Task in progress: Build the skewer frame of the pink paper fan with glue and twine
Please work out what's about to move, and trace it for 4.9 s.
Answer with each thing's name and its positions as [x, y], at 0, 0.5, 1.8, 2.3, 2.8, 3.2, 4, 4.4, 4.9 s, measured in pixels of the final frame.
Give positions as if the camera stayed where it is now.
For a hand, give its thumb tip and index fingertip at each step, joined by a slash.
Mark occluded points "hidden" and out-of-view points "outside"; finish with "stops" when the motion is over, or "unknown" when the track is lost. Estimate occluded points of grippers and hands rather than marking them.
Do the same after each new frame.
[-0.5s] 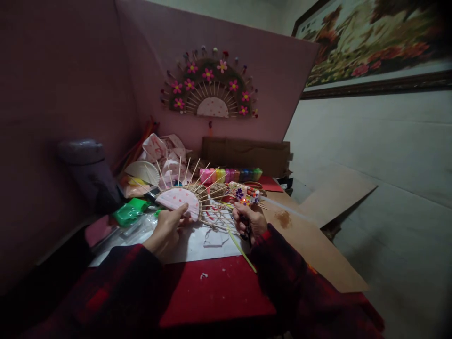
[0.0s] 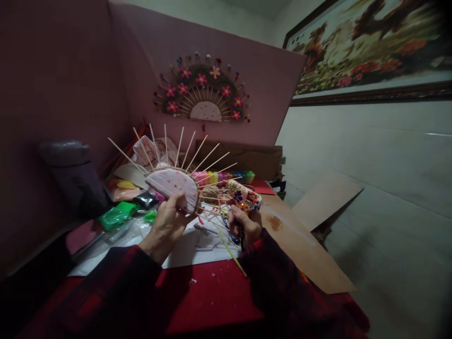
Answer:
pink semicircular paper fan with skewers: [173, 186] [162, 181] [152, 175] stops
floral hot glue gun: [244, 198] [245, 201] [231, 205] stops
left hand: [187, 194]/[186, 194] [190, 192]/[193, 188] [186, 190]/[183, 186] stops
right hand: [232, 205]/[228, 212] [233, 208]/[228, 209] [220, 212]/[222, 235] [220, 211]/[221, 236] [221, 211]/[222, 235] [221, 211]/[222, 235] [221, 210]/[223, 234] [220, 211]/[224, 237] [220, 213]/[222, 231]

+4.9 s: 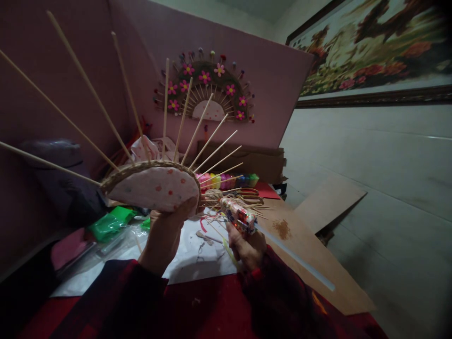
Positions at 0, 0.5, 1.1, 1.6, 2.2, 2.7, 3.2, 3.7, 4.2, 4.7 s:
pink semicircular paper fan with skewers: [154, 186] [154, 186] [154, 186] [155, 184] [143, 178] [132, 177] [138, 178] [158, 181] [163, 183] [168, 186]
floral hot glue gun: [239, 216] [239, 215] [239, 215] [249, 212] [288, 204] [274, 231] [280, 246] stops
length of jute twine: hidden hidden hidden hidden [240, 208] [240, 208] [236, 201] [227, 211] [218, 223] [219, 222]
left hand: [197, 199]/[189, 191] [198, 198]/[189, 191] [198, 200]/[190, 192] [195, 198]/[189, 193] [186, 191]/[178, 189] [178, 188]/[169, 185] [174, 191]/[173, 187] [181, 195]/[182, 189] [185, 198]/[189, 194] [188, 200]/[192, 196]
right hand: [227, 221]/[229, 241] [227, 221]/[231, 243] [226, 220]/[230, 245] [234, 219]/[233, 245] [274, 211]/[279, 225] [279, 243]/[280, 226] [245, 197]/[239, 202] [236, 215]/[237, 219] [231, 220]/[228, 223] [232, 223]/[228, 226]

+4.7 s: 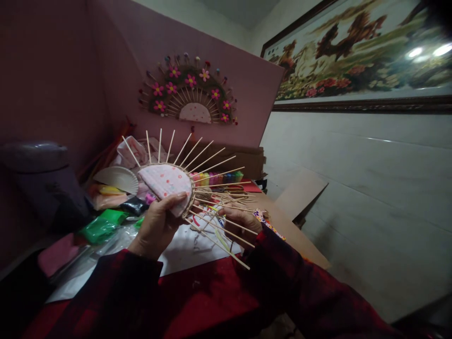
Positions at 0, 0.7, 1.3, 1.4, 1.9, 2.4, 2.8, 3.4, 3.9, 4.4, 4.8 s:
pink semicircular paper fan with skewers: [167, 184] [168, 182] [166, 181] [166, 181] [165, 180] [168, 180] [162, 180] [165, 182] [176, 186] [180, 192] [179, 190]
length of jute twine: [213, 213] [212, 215] [211, 214] [211, 214] [211, 213] [217, 209] [221, 205] [233, 198] [220, 202] [210, 205] [210, 205]
left hand: [186, 195]/[189, 192] [188, 195]/[192, 194] [186, 195]/[189, 191] [185, 195]/[189, 192] [186, 194]/[188, 190] [187, 193]/[193, 190] [182, 191]/[185, 189] [183, 193]/[185, 191] [189, 199]/[196, 199] [190, 197]/[197, 195] [192, 198]/[205, 195]

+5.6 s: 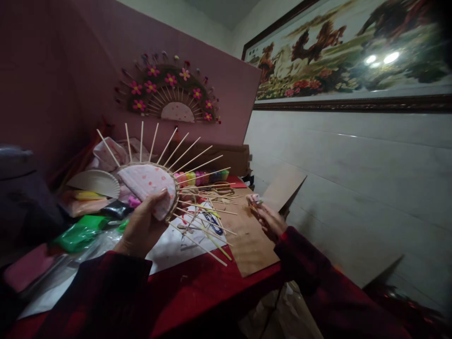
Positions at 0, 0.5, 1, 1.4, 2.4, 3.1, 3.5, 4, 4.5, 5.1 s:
pink semicircular paper fan with skewers: [149, 185] [156, 186] stops
floral hot glue gun: [255, 202] [239, 208] [232, 205] stops
left hand: [170, 194]/[178, 188] [175, 196]/[180, 194] [179, 198]/[184, 199] stops
right hand: [257, 207]/[254, 209] [236, 225]/[237, 234] [227, 220]/[234, 232] stops

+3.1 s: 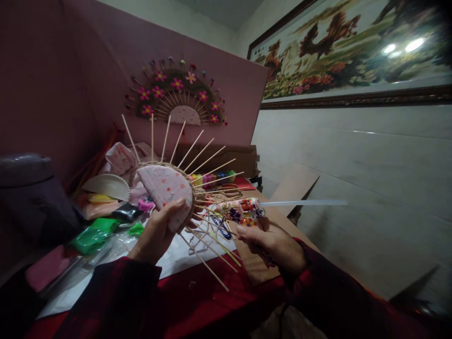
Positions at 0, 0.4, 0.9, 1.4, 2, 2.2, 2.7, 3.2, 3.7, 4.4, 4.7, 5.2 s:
floral hot glue gun: [242, 210] [242, 210] [241, 211] [240, 211] [240, 211] [241, 211] [241, 211] [244, 210] [276, 191] [261, 218] [267, 220] [267, 220]
length of jute twine: [202, 229] [202, 229] [202, 229] [202, 229] [202, 229] [202, 229] [202, 229] [202, 229] [202, 229] [202, 229] [207, 219] [209, 218]
right hand: [236, 226]/[245, 238] [236, 226]/[247, 241] [235, 226]/[244, 237] [235, 224]/[244, 237] [235, 226]/[246, 239] [235, 225]/[246, 238] [234, 226]/[245, 238] [237, 224]/[245, 239] [265, 202]/[257, 211] [261, 220]/[262, 213] [222, 216]/[218, 210] [213, 214]/[215, 213]

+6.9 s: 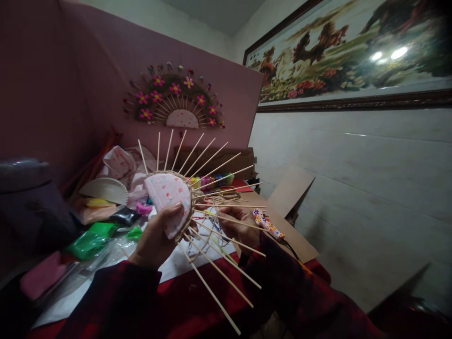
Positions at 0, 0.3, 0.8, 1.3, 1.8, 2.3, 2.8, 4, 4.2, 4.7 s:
floral hot glue gun: [264, 221] [264, 221] [264, 221] [264, 221] [264, 221] [264, 221] [264, 221] [262, 219] [261, 218] [303, 200]
length of jute twine: [212, 217] [212, 216] [216, 205] [227, 197] [224, 198] [220, 200] [210, 209] [212, 227] stops
right hand: [218, 214]/[220, 216] [219, 213]/[220, 216] [226, 210]/[225, 206] [251, 194]/[253, 183] [242, 191]/[245, 184] [236, 193]/[240, 187] [206, 214]/[209, 211] [261, 227]/[264, 220] [262, 224]/[262, 217] [290, 210]/[281, 212]

